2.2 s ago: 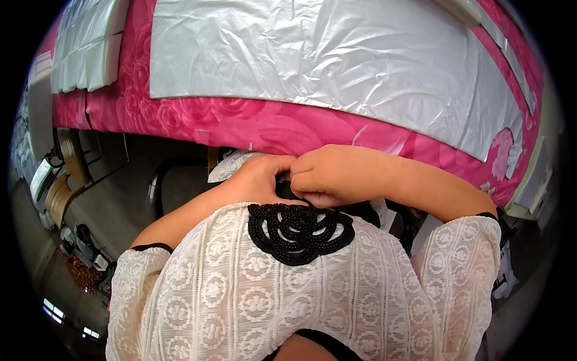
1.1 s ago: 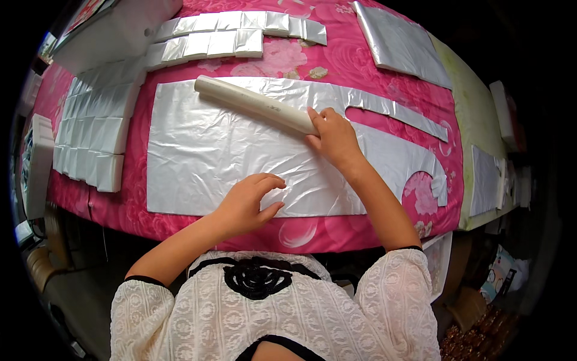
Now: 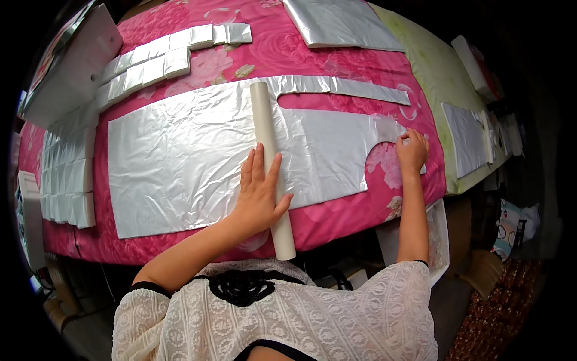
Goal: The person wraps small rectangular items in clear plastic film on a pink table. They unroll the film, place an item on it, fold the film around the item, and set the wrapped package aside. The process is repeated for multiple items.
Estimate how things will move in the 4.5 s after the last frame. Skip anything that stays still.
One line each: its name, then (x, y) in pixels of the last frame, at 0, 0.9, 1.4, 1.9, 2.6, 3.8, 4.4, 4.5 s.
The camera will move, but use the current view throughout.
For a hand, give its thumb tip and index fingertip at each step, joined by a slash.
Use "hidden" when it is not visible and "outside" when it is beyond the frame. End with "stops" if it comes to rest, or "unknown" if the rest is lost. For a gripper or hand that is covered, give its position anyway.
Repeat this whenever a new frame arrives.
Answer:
thin translucent plastic apron: (248, 149) (231, 161) (225, 162) (236, 158) (214, 162) (212, 160) stops
left hand: (286, 195)/(278, 154) (189, 199)/(189, 194) (219, 202)/(214, 201) (193, 181)/(197, 186) (128, 177)/(127, 177) (268, 188)/(258, 153) (266, 188)/(258, 153) (269, 190)/(262, 155)
right hand: (402, 137)/(406, 136) (253, 231)/(255, 215) (215, 213)/(219, 203) (410, 146)/(408, 147) (286, 246)/(302, 242) (276, 78)/(266, 85) (241, 26)/(225, 26) (168, 80)/(170, 72)

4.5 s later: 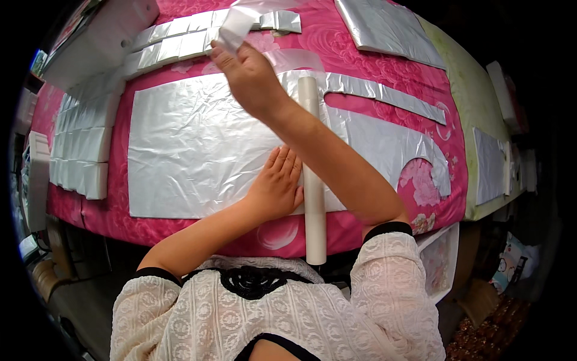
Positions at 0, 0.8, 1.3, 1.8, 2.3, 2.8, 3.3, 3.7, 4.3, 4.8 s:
white plastic tube: (314, 173) (305, 172) (200, 183) (152, 169) (152, 168) (133, 178) (170, 177) (202, 178) (201, 220) (187, 254)
thin translucent plastic apron: (239, 144) (219, 151) (191, 160) (157, 150) (151, 148) (138, 151) (168, 155) (206, 151) (209, 195) (298, 130)
left hand: (301, 187)/(300, 151) (298, 188)/(293, 138) (149, 217)/(137, 195) (178, 240)/(147, 217) (171, 248)/(152, 221) (139, 261)/(162, 244) (162, 259)/(199, 225) (188, 208)/(202, 222) (195, 256)/(198, 254) (162, 279)/(177, 277)
right hand: (215, 55)/(215, 48) (316, 197)/(307, 162) (207, 199)/(190, 176) (137, 199)/(127, 180) (146, 191)/(138, 173) (119, 159)/(148, 119) (152, 139)/(167, 117) (187, 152)/(201, 141) (234, 130)/(244, 136) (338, 77)/(340, 83)

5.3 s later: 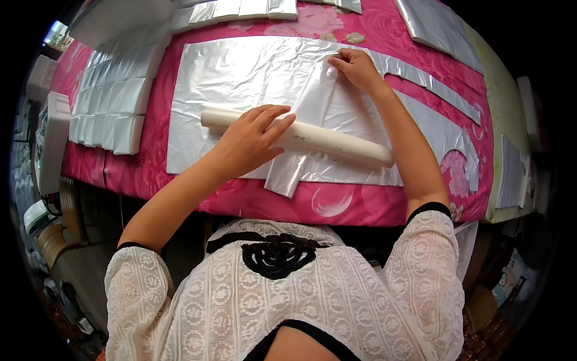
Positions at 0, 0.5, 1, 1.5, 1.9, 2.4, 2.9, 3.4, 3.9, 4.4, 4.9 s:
white plastic tube: (300, 134) (301, 123) (321, 67) (319, 57) stops
thin translucent plastic apron: (307, 117) (305, 125) (304, 133) (303, 133) (303, 147) (310, 107) (311, 111) (313, 119) (307, 131) (311, 127) (316, 124)
right hand: (329, 60)/(331, 64) (329, 80)/(331, 65) (337, 80)/(326, 57) (320, 168)/(299, 153) (311, 156)/(302, 144) (320, 123)/(321, 132) (316, 131)/(321, 103) (333, 131)/(317, 120) (322, 138)/(321, 139) (316, 123)/(324, 137) (320, 140)/(330, 122)

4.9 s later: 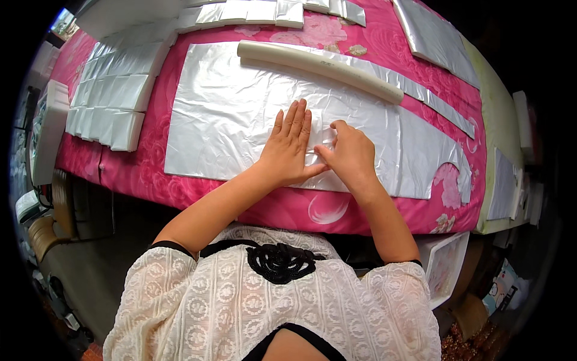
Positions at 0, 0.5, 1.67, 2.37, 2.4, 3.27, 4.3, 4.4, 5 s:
white plastic tube: (325, 66) (325, 66) (325, 66) (325, 66) (325, 66) (325, 66) (325, 66) (325, 66) (333, 123)
thin translucent plastic apron: (316, 132) (260, 151) (349, 16) (314, 57) (308, 74) (307, 125) (340, 5) (340, 5) hidden
small stack of folded plastic aprons: (354, 14) (354, 14) (349, 18) (307, 45) (301, 61) (305, 112) (339, 6) stops
left hand: (325, 165)/(307, 110) (223, 215)/(231, 217) (219, 187)/(220, 164) (253, 148)/(237, 106) (263, 140)/(239, 93) (300, 148)/(270, 92) (272, 141)/(263, 100) (272, 145)/(267, 108) (347, 183)/(346, 133)
right hand: (319, 149)/(329, 131) (236, 175)/(240, 137) (344, 17)/(358, 26) (306, 56)/(311, 41) (294, 82)/(297, 64) (311, 126)/(311, 110) (347, 15)/(353, 14) (344, 35)/(345, 29) (366, 163)/(367, 140)

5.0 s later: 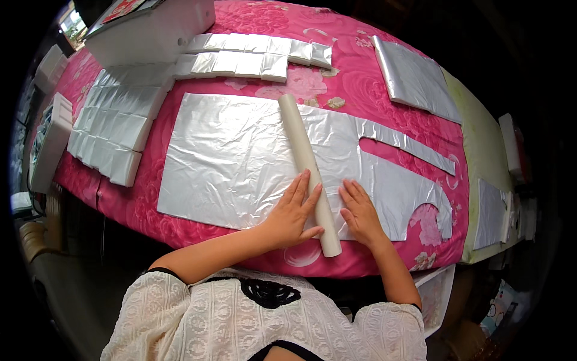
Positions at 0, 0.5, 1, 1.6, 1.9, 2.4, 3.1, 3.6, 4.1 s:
white plastic tube: (309, 174) (340, 189) (338, 189) (338, 189) (337, 190) (342, 206) stops
thin translucent plastic apron: (279, 167) (291, 163) (292, 169) (282, 178) (273, 170) (276, 170) (288, 168) (286, 152) (255, 167)
left hand: (322, 230)/(320, 184) (348, 241)/(354, 203) (311, 190)/(311, 194) (234, 193)/(231, 181) (205, 165)/(206, 159) (325, 199)/(333, 170) (324, 207)/(328, 174) (328, 204)/(329, 174) (301, 220)/(315, 193)
right hand: (341, 210)/(342, 188) (437, 201)/(440, 197) (307, 244)/(312, 224) (415, 224)/(416, 226) (327, 263)/(343, 272) (327, 279)/(335, 287) (413, 123)/(405, 118) (202, 142)/(217, 111) (272, 192)/(274, 167)

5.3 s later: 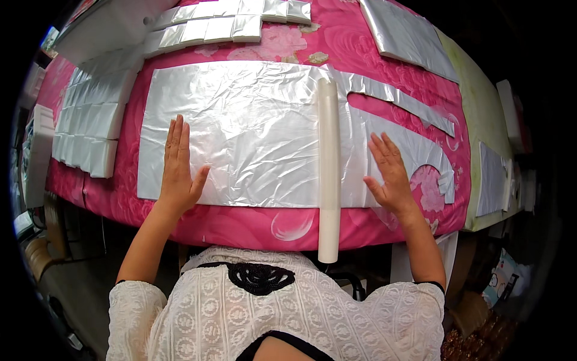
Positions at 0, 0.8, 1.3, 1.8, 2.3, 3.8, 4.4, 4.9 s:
white plastic tube: (329, 169) (184, 167) (143, 174) (187, 160) (206, 156) (204, 161) (214, 175) (215, 171)
thin translucent plastic apron: (252, 135) (188, 132) (156, 147) (199, 125) (222, 131) (219, 137) (229, 153) (226, 147)
left hand: (209, 164)/(186, 123) (171, 227)/(153, 198) (160, 251)/(169, 216) (208, 230)/(203, 211) (221, 228)/(215, 211) (223, 222)/(218, 206) (188, 253)/(243, 237) (205, 215)/(213, 213)
right hand: (362, 177)/(369, 142) (188, 180)/(172, 158) (126, 138)/(153, 106) (178, 146)/(200, 132) (218, 163)/(220, 155) (222, 188)/(229, 188) (211, 216)/(202, 187) (220, 204)/(229, 171)

